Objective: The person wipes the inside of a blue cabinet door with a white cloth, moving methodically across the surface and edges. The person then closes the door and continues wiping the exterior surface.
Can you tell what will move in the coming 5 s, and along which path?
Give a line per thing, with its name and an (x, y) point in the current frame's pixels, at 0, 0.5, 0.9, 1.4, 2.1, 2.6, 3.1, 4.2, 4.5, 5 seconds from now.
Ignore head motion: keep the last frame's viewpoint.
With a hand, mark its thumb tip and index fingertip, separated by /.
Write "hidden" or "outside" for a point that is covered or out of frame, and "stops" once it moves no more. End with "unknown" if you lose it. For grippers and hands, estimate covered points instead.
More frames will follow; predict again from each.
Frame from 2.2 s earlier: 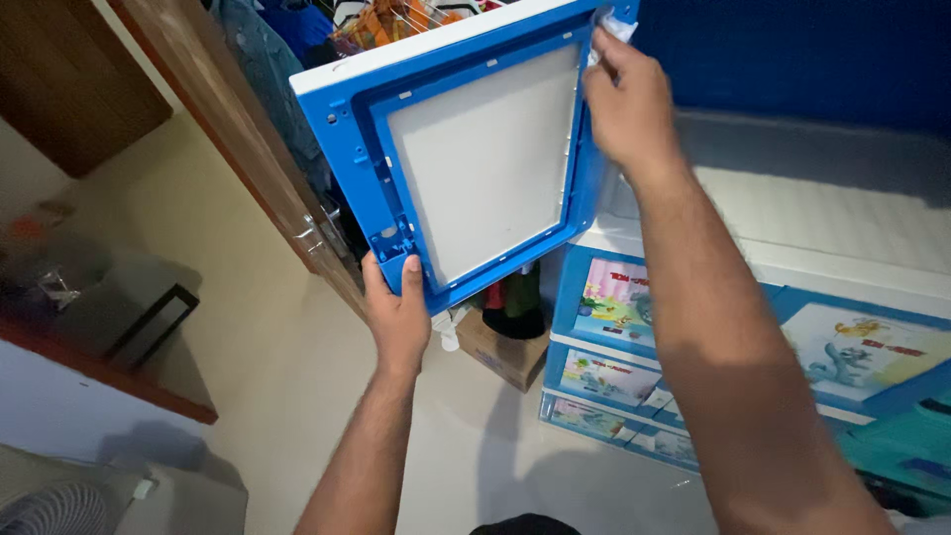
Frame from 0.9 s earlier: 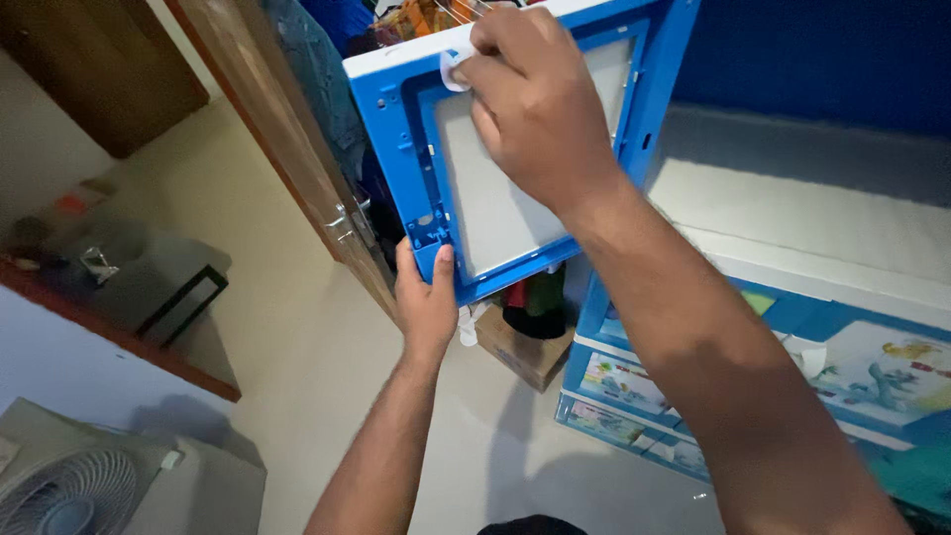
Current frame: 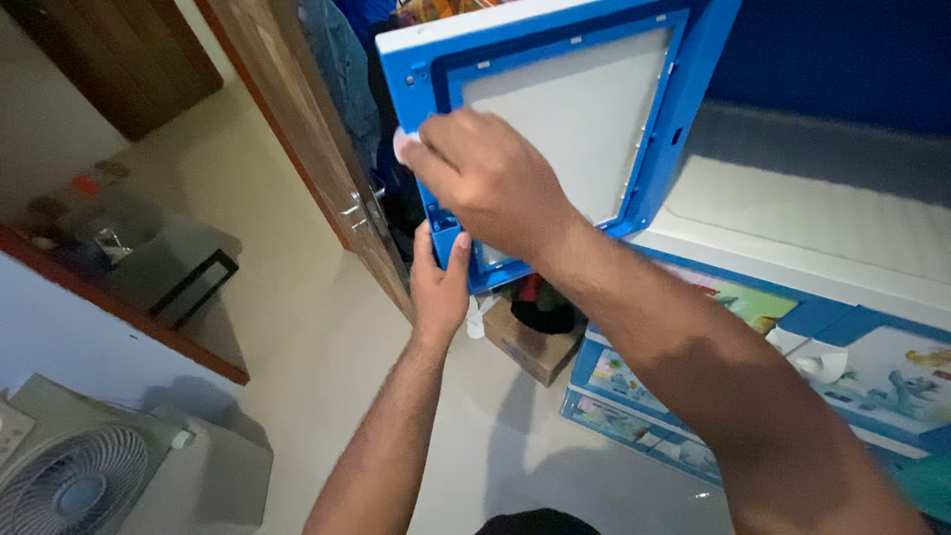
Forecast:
small white cloth: (404, 144) (406, 74) (438, 198) (420, 182) (389, 86) (424, 158) (380, 35) outside (517, 19) outside
left hand: (464, 239)/(447, 216) (466, 234)/(449, 214) (466, 234)/(445, 210) (466, 237)/(443, 213) (465, 238)/(449, 220) (463, 233)/(445, 210) (464, 232)/(447, 212) (448, 201)/(431, 174) (452, 156)/(433, 134) (447, 154)/(429, 136)
right hand: (435, 187)/(415, 156) (434, 102)/(435, 94) (455, 217)/(454, 209) (441, 208)/(434, 189) (423, 121)/(417, 105) (445, 189)/(445, 181) (419, 80)/(410, 72) outside (552, 46)/(542, 29) (580, 6)/outside

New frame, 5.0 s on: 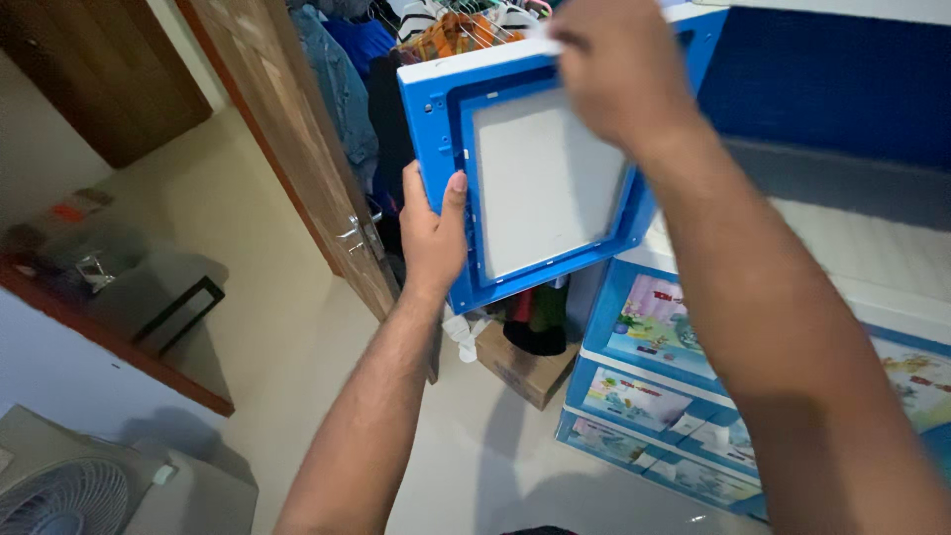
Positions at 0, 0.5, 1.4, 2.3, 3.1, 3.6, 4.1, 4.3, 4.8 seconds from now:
blue and white cabinet door: (550, 174) (540, 176) (534, 178) (532, 178) stops
left hand: (459, 176)/(440, 160) (456, 178)/(439, 158) (451, 179)/(436, 156) (450, 179)/(433, 154) (449, 179)/(434, 152) (448, 177)/(431, 152) (449, 178)/(430, 152) (449, 177)/(431, 151) (443, 120)/(398, 83)
right hand: (579, 48)/(563, 37) (535, 58)/(542, 13) unknown

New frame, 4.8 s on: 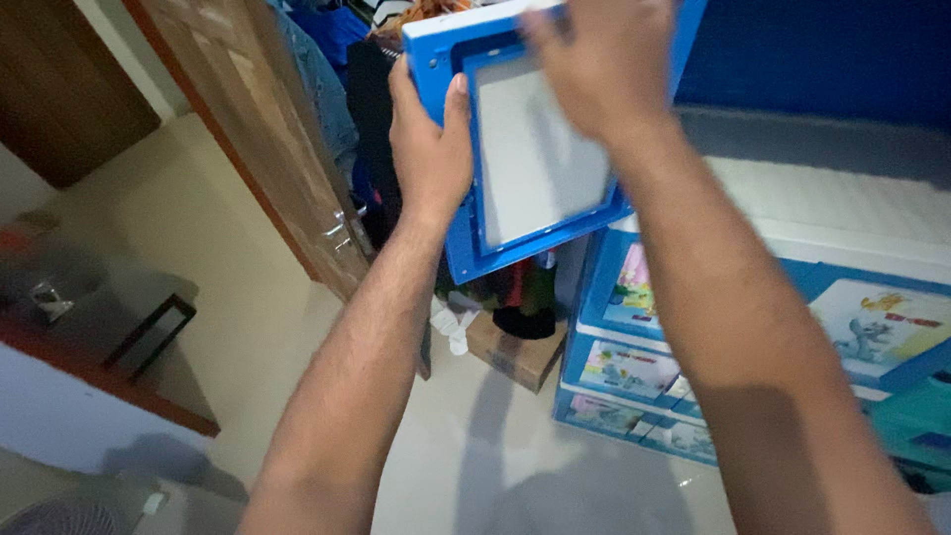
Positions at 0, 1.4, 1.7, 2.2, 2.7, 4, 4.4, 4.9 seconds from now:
blue and white cabinet door: (545, 143) (585, 143) (590, 144) (592, 145) (580, 145) (576, 140) (572, 158) (573, 149)
small white cloth: hidden outside outside outside outside (513, 7) (572, 0) (511, 32)
left hand: (461, 85)/(411, 50) (481, 104)/(421, 68) (486, 109)/(424, 71) (488, 107)/(427, 72) (485, 109)/(426, 66) (485, 110)/(422, 65) (484, 112)/(424, 67) (484, 206)/(461, 177)
right hand: (524, 34)/outside outside outside (549, 31)/outside (595, 8)/outside (535, 75)/(544, 23) (571, 58)/(591, 3) (521, 117)/(532, 40)

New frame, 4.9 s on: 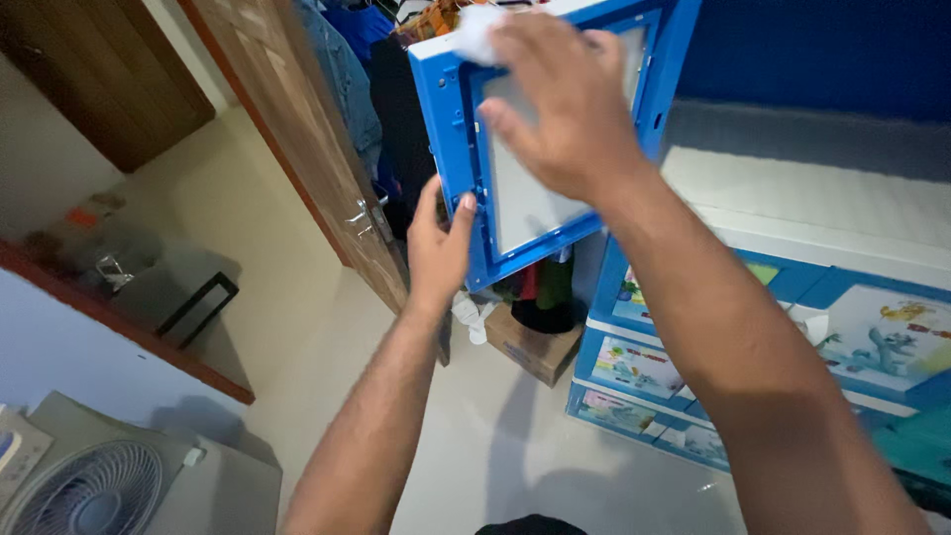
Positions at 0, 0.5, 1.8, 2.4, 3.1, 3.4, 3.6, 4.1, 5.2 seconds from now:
small white cloth: (478, 34) (421, 190) (449, 288) (449, 288) (443, 248) (454, 296) (435, 231) (442, 254) (429, 190)
left hand: (469, 196)/(451, 168) (472, 254)/(465, 235) (451, 299)/(468, 276) (445, 286)/(470, 278) (440, 282)/(470, 277) (437, 281)/(467, 277) (438, 281)/(470, 276) stops
right hand: (490, 113)/(498, 41) (451, 240)/(433, 171) (480, 309)/(457, 271) (482, 316)/(463, 278) (476, 291)/(461, 248) (485, 328)/(470, 297) (468, 265)/(451, 221) (480, 274)/(464, 240) (470, 235)/(443, 192)

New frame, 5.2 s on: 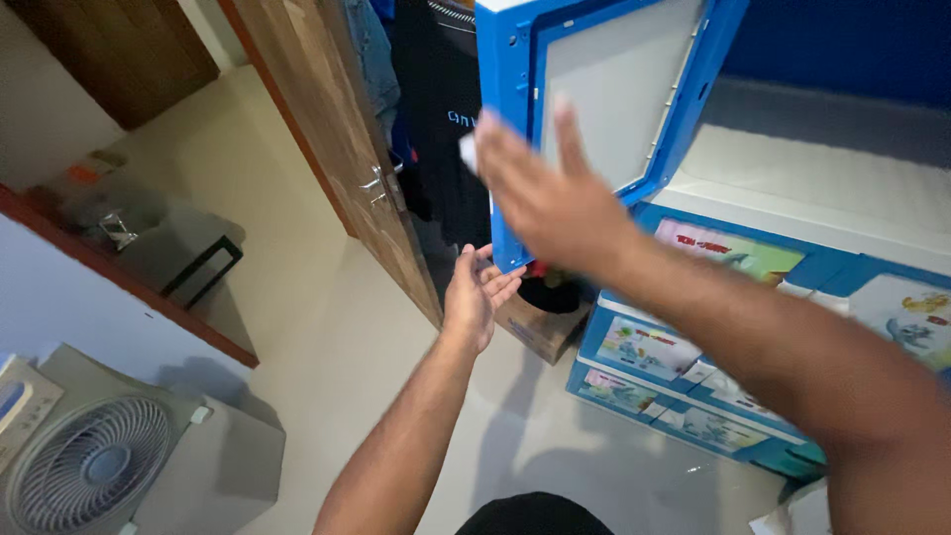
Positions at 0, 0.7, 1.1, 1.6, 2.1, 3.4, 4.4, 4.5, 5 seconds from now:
small white cloth: (471, 152) (506, 220) (516, 274) (506, 239) (513, 265) (520, 266) (648, 191) (661, 178) (691, 118)
left hand: (467, 248)/(499, 246) (484, 243)/(507, 242) (479, 237)/(510, 246) (481, 235)/(516, 244) (481, 234)/(512, 242) (512, 240)/(509, 231) stops
right hand: (510, 200)/(486, 154) (508, 275)/(525, 224) (499, 319)/(508, 277) (499, 284)/(515, 238) (493, 308)/(509, 267) (498, 315)/(519, 267) (623, 198)/(651, 184) (640, 183)/(663, 172) (652, 139)/(690, 112)

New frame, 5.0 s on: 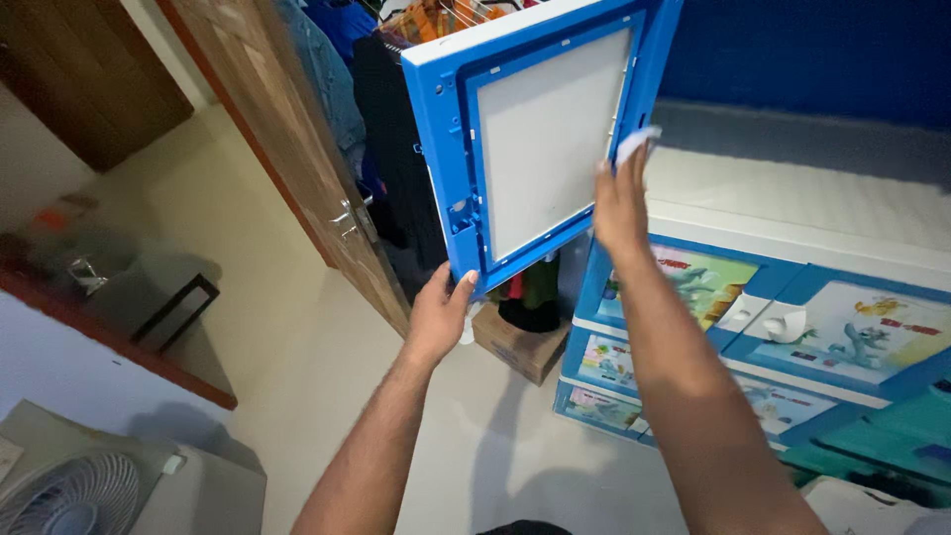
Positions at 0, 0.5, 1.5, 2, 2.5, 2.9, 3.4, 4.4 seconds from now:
small white cloth: (636, 143) (659, 73) outside outside (647, 143) (656, 99) (643, 116) (618, 195)
right hand: (601, 165)/(636, 137) (617, 103)/(661, 68) (591, 29)/outside (596, 50)/outside (599, 186)/(640, 151) (604, 153)/(650, 104) (609, 179)/(626, 130) (632, 224)/(605, 201)

